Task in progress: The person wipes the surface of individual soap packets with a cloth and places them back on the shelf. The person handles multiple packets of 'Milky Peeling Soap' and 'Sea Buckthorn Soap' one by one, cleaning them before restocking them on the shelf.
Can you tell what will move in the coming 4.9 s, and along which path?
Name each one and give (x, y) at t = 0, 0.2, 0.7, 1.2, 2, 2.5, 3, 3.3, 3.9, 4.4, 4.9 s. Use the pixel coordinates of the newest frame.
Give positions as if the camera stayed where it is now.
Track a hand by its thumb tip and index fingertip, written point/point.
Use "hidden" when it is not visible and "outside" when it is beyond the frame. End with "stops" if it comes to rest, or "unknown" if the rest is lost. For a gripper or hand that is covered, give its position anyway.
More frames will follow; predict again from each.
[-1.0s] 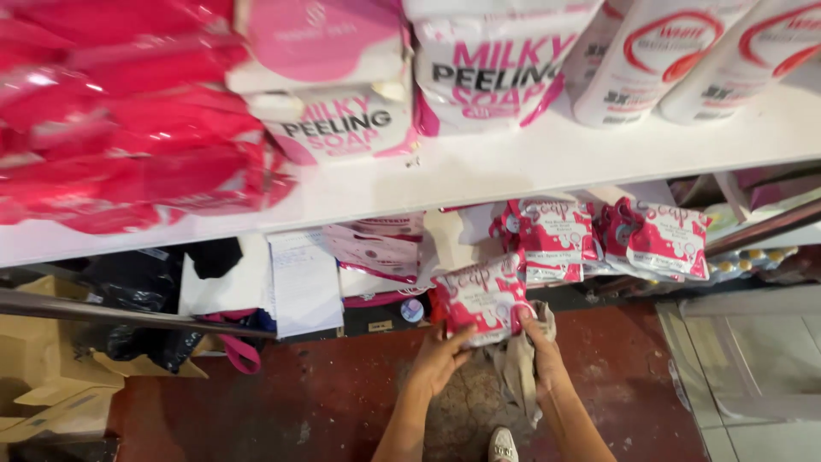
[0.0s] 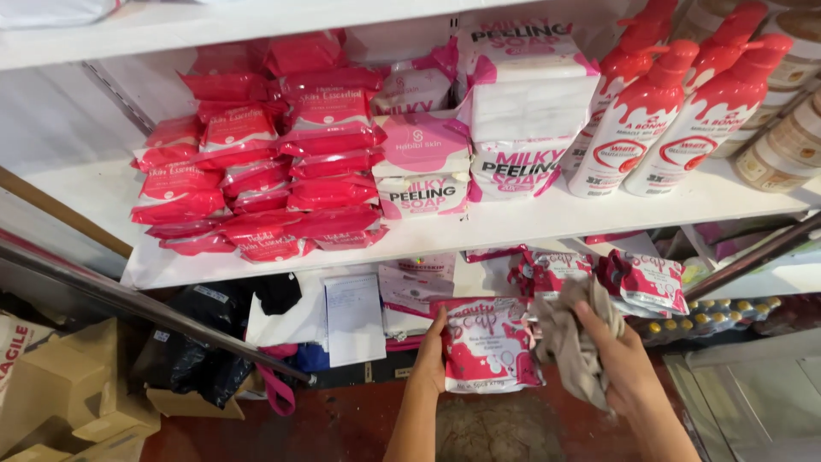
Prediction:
pink and white soap packet: (488, 344) (480, 340) (484, 309) (462, 298) (462, 286) (496, 298) (493, 290) (493, 266) (494, 263) (494, 259) (464, 321)
beige cloth: (575, 340) (512, 319) (518, 360) (509, 347) (506, 339) (525, 350) (518, 350) (511, 328) (500, 304) (494, 309) (500, 296)
left hand: (443, 308)/(469, 318) (462, 299)/(496, 306) (473, 303)/(497, 301) (455, 294)/(482, 289) (464, 286)/(487, 284) (446, 280)/(475, 282) (486, 301)/(435, 271) (476, 285)/(478, 286) (431, 297)/(480, 278) (427, 306)/(469, 273) (423, 301)/(467, 274)
right hand: (586, 309)/(574, 306) (492, 349)/(514, 317) (500, 301)/(510, 277) (469, 408)/(473, 350) (482, 385)/(473, 338) (559, 303)/(525, 308) (546, 330)/(527, 314) (498, 324)/(514, 310) (531, 285)/(520, 261) (441, 337)/(458, 277) (498, 345)/(508, 295)

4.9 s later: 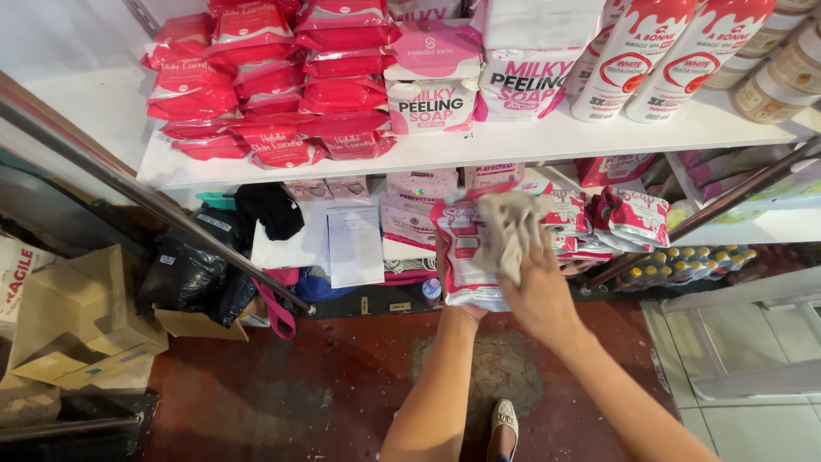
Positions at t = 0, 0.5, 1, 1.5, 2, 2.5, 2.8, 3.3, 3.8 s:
pink and white soap packet: (475, 254) (507, 241) (498, 199) (592, 23) outside outside outside outside outside
beige cloth: (509, 231) (502, 207) (514, 268) (558, 197) outside outside outside outside outside
left hand: (435, 236)/(478, 213) (453, 225)/(503, 204) (474, 160)/(452, 172) outside outside outside outside outside outside
right hand: (505, 275)/(516, 230) (482, 227)/(498, 200) (514, 237)/(518, 212) (692, 91)/(649, 52) outside outside outside outside outside

